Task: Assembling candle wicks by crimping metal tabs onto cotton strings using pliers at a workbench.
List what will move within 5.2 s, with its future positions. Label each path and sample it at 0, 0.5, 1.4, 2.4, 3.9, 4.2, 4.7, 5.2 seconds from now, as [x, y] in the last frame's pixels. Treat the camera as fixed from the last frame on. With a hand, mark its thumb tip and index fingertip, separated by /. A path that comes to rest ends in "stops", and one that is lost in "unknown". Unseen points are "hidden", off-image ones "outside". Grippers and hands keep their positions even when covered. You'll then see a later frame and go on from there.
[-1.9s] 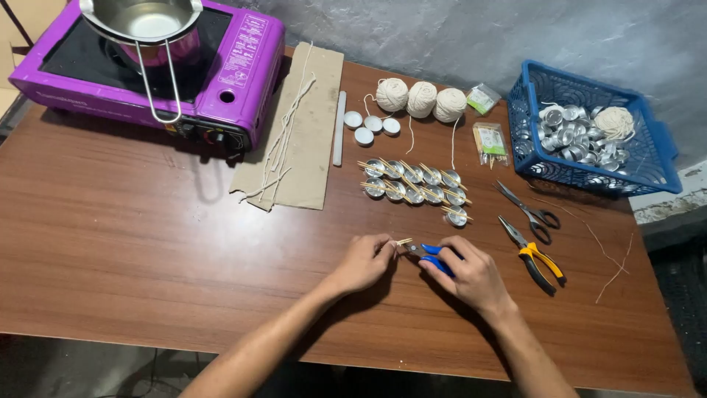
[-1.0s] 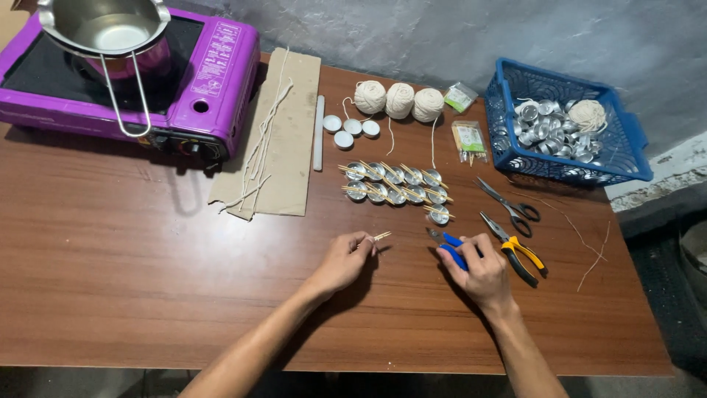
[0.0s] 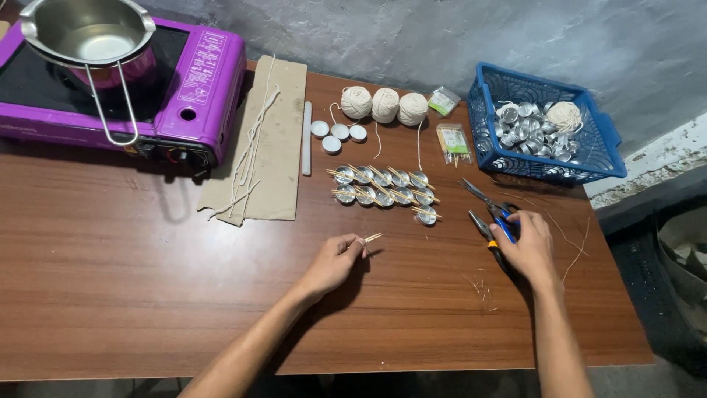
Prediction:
bound pair of wooden toothpicks: [368, 239] [372, 243] [377, 249] [383, 256] [379, 250] [381, 255] stops
left hand: [368, 245]/[371, 263] [366, 244]/[366, 261] [370, 251]/[371, 267] [378, 258]/[374, 270] [370, 251]/[367, 268] [374, 257]/[367, 272] [375, 262]/[369, 278] [380, 260]/[371, 277]
right hand: [495, 229]/[511, 221] [499, 265]/[496, 259] [388, 254]/[382, 240] [389, 254]/[389, 257] [390, 257]/[387, 249] [389, 255]/[385, 259] stops

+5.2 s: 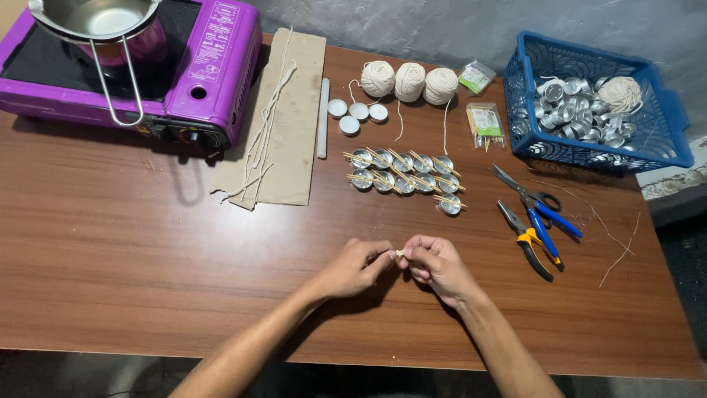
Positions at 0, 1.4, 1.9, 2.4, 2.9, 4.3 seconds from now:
yellow and black needle-nose pliers: [528, 237] [526, 237] [493, 266] [429, 274] [412, 271] [409, 272]
bound pair of wooden toothpicks: [399, 253] [392, 242] [394, 241] [393, 233] stops
left hand: [395, 254]/[384, 271] [386, 245]/[383, 259] [387, 240]/[381, 261] [386, 236]/[381, 254] [387, 238]/[388, 257] [385, 237]/[389, 255]
right hand: [402, 252]/[400, 254] [522, 248]/[536, 229] [510, 268]/[495, 271] [436, 277]/[417, 293] [417, 275]/[411, 295] [410, 303]/[401, 289]

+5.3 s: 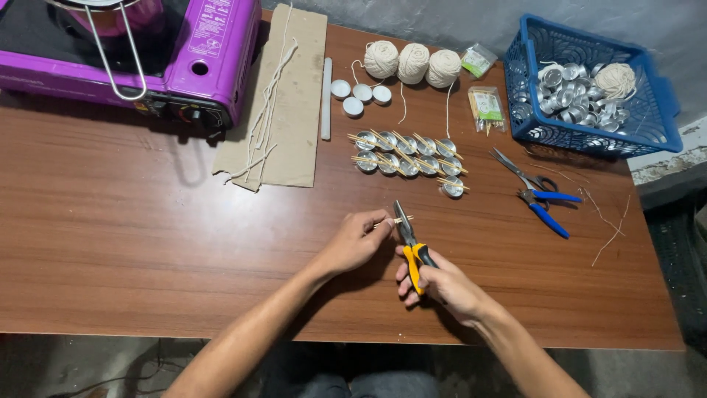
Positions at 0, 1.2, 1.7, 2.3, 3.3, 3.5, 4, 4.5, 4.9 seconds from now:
yellow and black needle-nose pliers: [414, 250] [425, 204] [422, 206] [422, 206] [418, 207] [419, 207] [457, 223] [445, 240] [442, 244]
bound pair of wooden toothpicks: [394, 221] [391, 224] [394, 227] [395, 227] [395, 229] [395, 222] [394, 226] [396, 238] [397, 241]
left hand: [391, 220]/[383, 241] [374, 218]/[378, 226] [399, 233]/[398, 224] [401, 235]/[401, 226] [390, 232]/[383, 238] [392, 223]/[384, 239] [386, 227]/[381, 242] [389, 236]/[387, 250] [389, 241]/[396, 245]
right hand: [414, 276]/[396, 251] [401, 224]/[408, 213] [398, 227]/[404, 214] [400, 227]/[405, 215] [397, 225]/[402, 217] [398, 221]/[401, 215] [450, 235]/[464, 230] [441, 255]/[458, 256] [439, 259]/[459, 261]

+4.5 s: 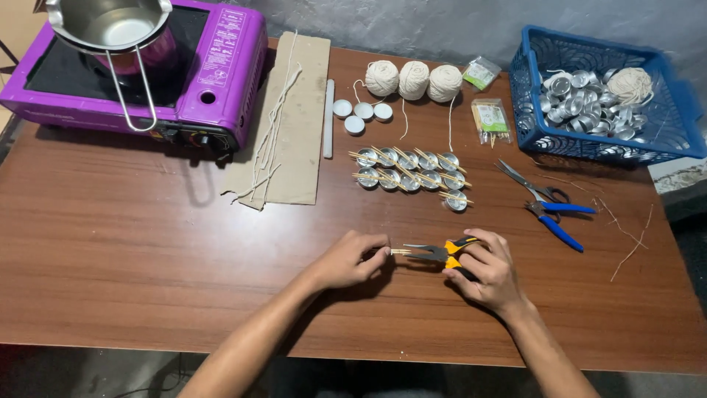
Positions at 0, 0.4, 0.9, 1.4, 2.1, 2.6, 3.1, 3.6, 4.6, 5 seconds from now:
right hand: [443, 269]/[462, 270] [441, 273]/[463, 276] [440, 272]/[462, 275] [441, 273]/[463, 276] [440, 275]/[462, 276] [441, 276]/[463, 276] [441, 275]/[462, 277] [436, 274]/[448, 240] [439, 269]/[449, 248] [440, 268]/[451, 248]

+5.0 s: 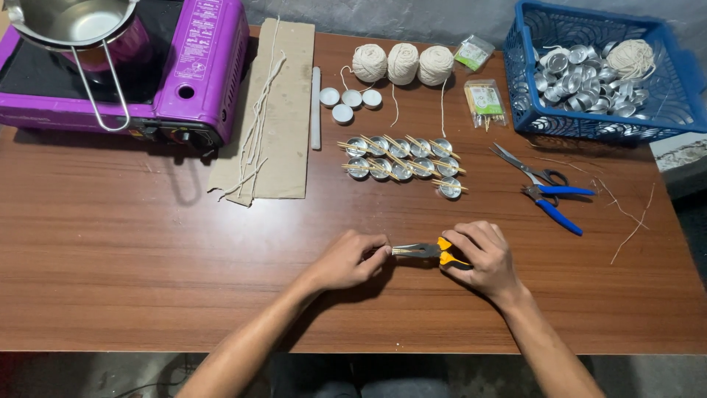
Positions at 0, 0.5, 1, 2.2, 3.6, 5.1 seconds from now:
yellow and black needle-nose pliers: [441, 251] [440, 250] [442, 251] [464, 230] [426, 227] [416, 225]
bound pair of wooden toothpicks: [394, 251] [394, 250] [396, 250] [388, 234] [398, 248] [395, 243]
left hand: [388, 249]/[379, 267] [388, 249]/[377, 268] [390, 249]/[379, 267] [378, 232]/[379, 251] [389, 248]/[388, 259] [391, 246]/[396, 257]
right hand: [435, 258]/[446, 237] [439, 256]/[450, 244] [437, 255]/[447, 236] [458, 241]/[475, 260] [399, 244]/[435, 265] [387, 243]/[395, 248]

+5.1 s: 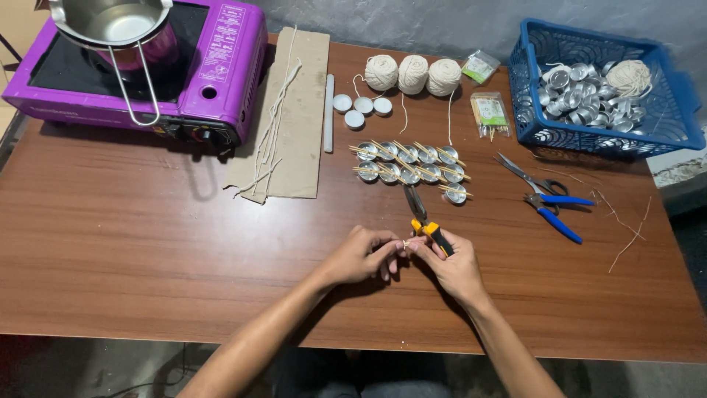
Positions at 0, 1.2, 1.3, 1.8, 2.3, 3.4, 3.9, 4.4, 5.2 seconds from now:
yellow and black needle-nose pliers: [426, 227] [425, 259] [425, 260] [423, 261] [424, 267] [421, 266] [467, 254] [439, 241] [436, 229]
bound pair of wooden toothpicks: [405, 243] [403, 235] [402, 235] [403, 235] [403, 239] [403, 239] [403, 252] [410, 255] [415, 255]
left hand: [401, 246]/[406, 257] [400, 238]/[403, 253] [399, 237]/[401, 254] [400, 239]/[403, 254] [401, 241]/[403, 257] [400, 241]/[400, 259] [400, 251]/[393, 268] [401, 259]/[397, 265] [403, 267]/[402, 263]
right hand: [398, 243]/[406, 248] [433, 269]/[414, 281] [433, 269]/[416, 283] [417, 281]/[408, 271] [419, 294]/[407, 281] [422, 298]/[401, 272] [440, 261]/[449, 255] [414, 257]/[419, 248] [417, 257]/[420, 238]

